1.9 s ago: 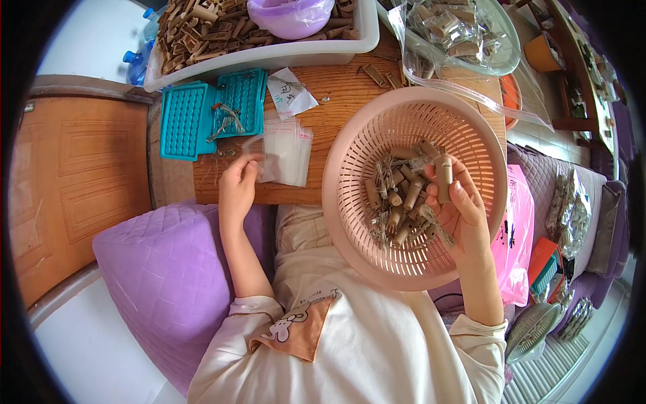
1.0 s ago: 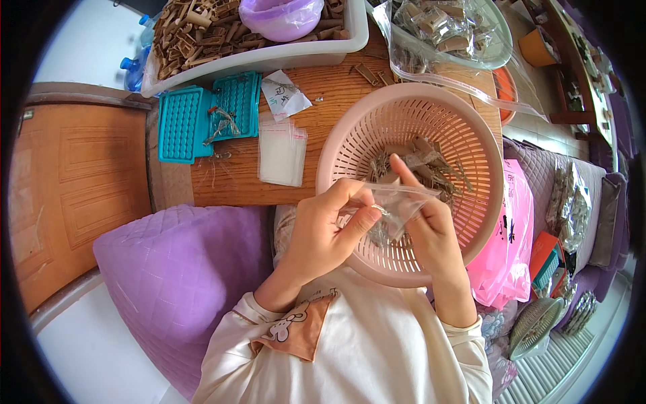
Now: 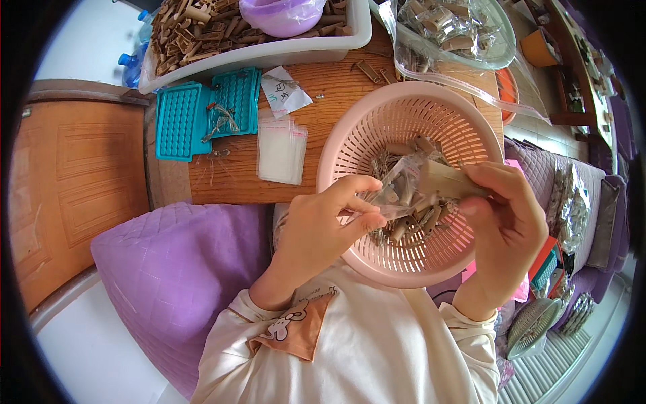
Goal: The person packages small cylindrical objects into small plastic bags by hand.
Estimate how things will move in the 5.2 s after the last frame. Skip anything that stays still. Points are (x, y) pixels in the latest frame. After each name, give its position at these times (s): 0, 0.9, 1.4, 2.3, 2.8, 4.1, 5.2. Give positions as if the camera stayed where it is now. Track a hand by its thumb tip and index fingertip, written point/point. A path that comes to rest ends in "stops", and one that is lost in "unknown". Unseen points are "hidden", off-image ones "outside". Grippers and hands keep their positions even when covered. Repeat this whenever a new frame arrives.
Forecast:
small brown cylinder with string: (447, 181) (406, 217) (381, 205) (396, 214) (383, 221) (417, 260) (457, 157)
small clear plastic bag: (396, 188) (387, 225) (381, 201) (399, 207) (385, 220) (421, 258) (456, 161)
left hand: (384, 218)/(371, 185) (403, 241)/(398, 199) (389, 213)/(385, 178) (388, 207)/(368, 171) (287, 124)/(298, 126) (396, 218)/(401, 216) (270, 157)/(258, 155)
right hand: (454, 199)/(471, 176) (413, 209)/(424, 199) (379, 245)/(390, 192) (407, 203)/(405, 176) (402, 225)/(398, 199) (465, 216)/(441, 248) (409, 211)/(406, 192)

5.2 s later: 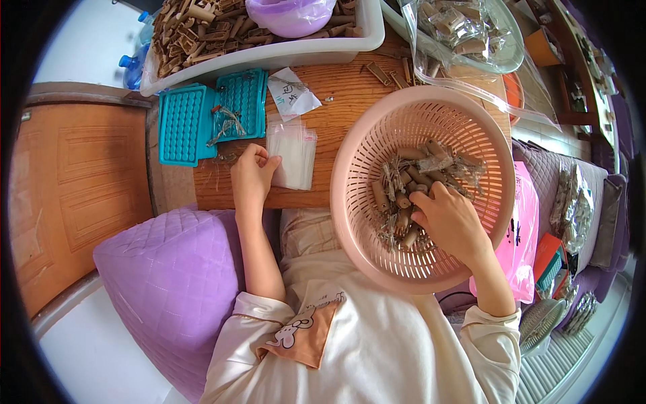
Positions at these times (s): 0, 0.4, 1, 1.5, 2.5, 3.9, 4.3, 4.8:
small brown cylinder with string: hidden (442, 198) (417, 196) (489, 195) (413, 223) hidden (418, 233) (419, 237)
small clear plastic bag: (286, 151) (277, 163) (436, 229) (412, 202) (394, 229) (415, 218) (422, 230) (423, 236)
left hand: (278, 160)/(266, 158) (274, 161)/(268, 158) (416, 238)/(405, 223) (392, 210)/(386, 195) (418, 243)/(412, 202) (422, 225)/(431, 210) (276, 124)/(284, 117) (441, 245)/(435, 206)
right hand: (421, 216)/(417, 197) (441, 198)/(440, 195) (427, 224)/(438, 205) (487, 218)/(500, 196) (432, 235)/(428, 220) (418, 234)/(413, 209) (439, 225)/(435, 199) (449, 218)/(427, 193)

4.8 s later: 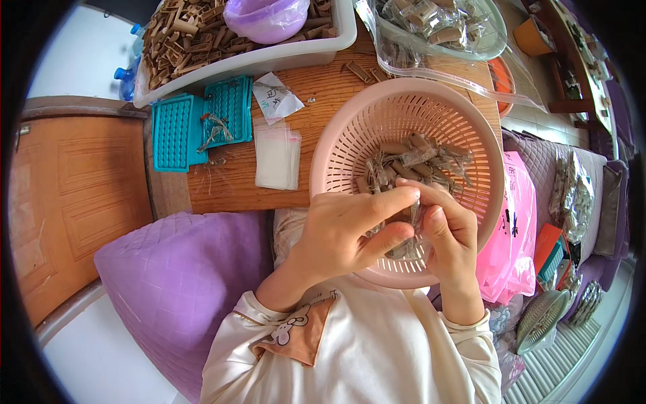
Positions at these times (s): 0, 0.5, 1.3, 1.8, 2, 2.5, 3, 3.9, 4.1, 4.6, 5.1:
small brown cylinder with string: (401, 230) (388, 237) (440, 140) (440, 140) (440, 140) (440, 140) (440, 140) (440, 140) (440, 140) (440, 140) hidden
small clear plastic bag: (404, 228) (392, 234) (440, 142) (440, 142) (440, 142) (440, 142) (440, 142) (440, 142) (440, 142) (440, 142) hidden
small brown cylinder with string: hidden hidden hidden (413, 202) (445, 203) (449, 172) (416, 175) (405, 184) (478, 177) (453, 178) (446, 161)
small clear plastic bag: hidden hidden (270, 154) (268, 146) (254, 154) (425, 241) (378, 243) (388, 210) (392, 208) (397, 185) (394, 190)
left hand: (419, 236)/(409, 196) (387, 200)/(382, 200) (260, 148)/(250, 156) (256, 165)/(252, 165) (252, 168)/(248, 160) (403, 247)/(392, 207) (385, 225)/(381, 204) (366, 212)/(370, 204) (367, 203)/(364, 194) (379, 210)/(369, 181) (372, 208)/(368, 172)
right hand: (424, 207)/(400, 183) (417, 220)/(389, 198) (454, 177)/(454, 158) (426, 210)/(423, 198) (448, 206)/(436, 190) (447, 203)/(458, 189) (420, 196)/(409, 163) (410, 201)/(407, 169) (470, 195)/(481, 161) (464, 196)/(475, 177) (463, 176)/(469, 154)

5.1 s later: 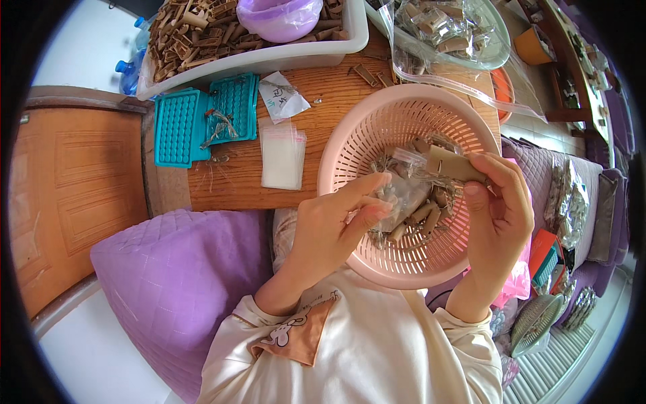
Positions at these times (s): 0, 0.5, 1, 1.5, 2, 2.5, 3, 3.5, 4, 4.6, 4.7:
small brown cylinder with string: (454, 166) (426, 187) (413, 211) (432, 223) (399, 202) (410, 199) (420, 192) (415, 207) (409, 223) (405, 223) (402, 218)
small clear plastic bag: (402, 192) (398, 207) (385, 215) (396, 235) (395, 207) (410, 192) (424, 183) (400, 228) (409, 223) (411, 219) (407, 214)
left hand: (380, 209)/(377, 174) (387, 213)/(382, 175) (403, 232)/(396, 194) (425, 254)/(429, 214) (407, 215)/(408, 185) (409, 195)/(409, 166) (356, 170)/(375, 158) (389, 194)/(404, 182) (393, 199)/(400, 185) (289, 134)/(289, 134) (360, 198)/(357, 183)
right hand: (469, 180)/(476, 160) (447, 189)/(442, 166) (435, 211)/(439, 194) (450, 221)/(453, 205) (418, 206)/(414, 188) (429, 183)/(425, 151) (453, 171)/(433, 155) (403, 210)/(401, 189) (419, 200)/(416, 186) (432, 206)/(423, 189) (435, 196)/(419, 182)

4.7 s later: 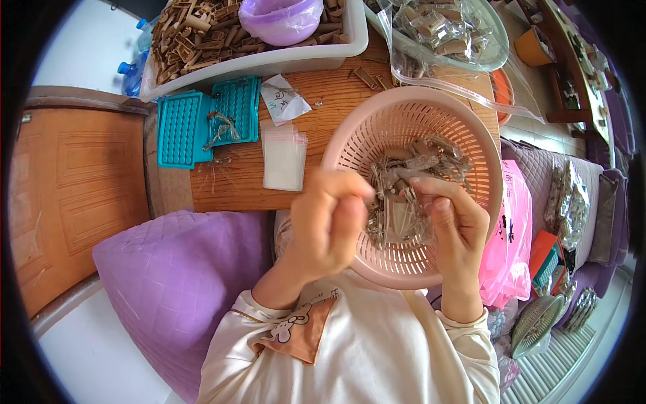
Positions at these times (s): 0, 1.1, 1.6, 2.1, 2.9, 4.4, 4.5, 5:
small brown cylinder with string: (401, 218) (445, 238) (474, 181) (468, 178) stops
small clear plastic bag: (406, 214) (448, 239) (473, 181) (467, 178) stops
small brown cylinder with string: hidden hidden hidden (414, 200) (465, 149) (411, 191) stops
left hand: (359, 198)/(356, 183) (381, 187)/(384, 175) unknown
right hand: (433, 196)/(418, 183) (471, 204)/(464, 229) (469, 187)/(478, 164) (412, 203)/(413, 193) (473, 169)/(465, 142) (417, 202)/(414, 178) stops

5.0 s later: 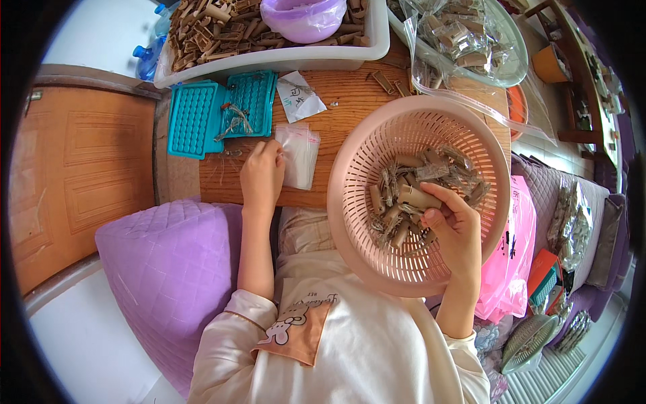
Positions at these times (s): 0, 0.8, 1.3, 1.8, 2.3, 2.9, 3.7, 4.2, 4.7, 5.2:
small brown cylinder with string: (419, 198) (427, 189) (405, 189) (399, 210) (399, 213) (407, 210) (390, 207) (400, 214) (400, 223) (400, 230)
small clear plastic bag: (294, 154) (264, 158) (360, 205) (358, 220) (364, 220) (374, 212) (386, 207) (398, 214) (401, 239) (403, 227)
left hand: (278, 158)/(278, 151) (268, 166)/(264, 154) (343, 217)/(339, 184) (377, 238)/(379, 195) (386, 239)/(386, 193) (392, 233)/(388, 176) (398, 225)/(383, 158) (413, 227)/(396, 170) (396, 206)/(415, 198) (344, 186)/(348, 179)
right hand: (422, 212)/(422, 187) (431, 205)/(437, 179) (418, 209)/(425, 188) (417, 218)/(413, 196) (418, 217)/(411, 196) (424, 214)/(418, 194) (393, 239)/(401, 203) (428, 206)/(415, 181) (410, 224)/(407, 202) (431, 221)/(417, 208)

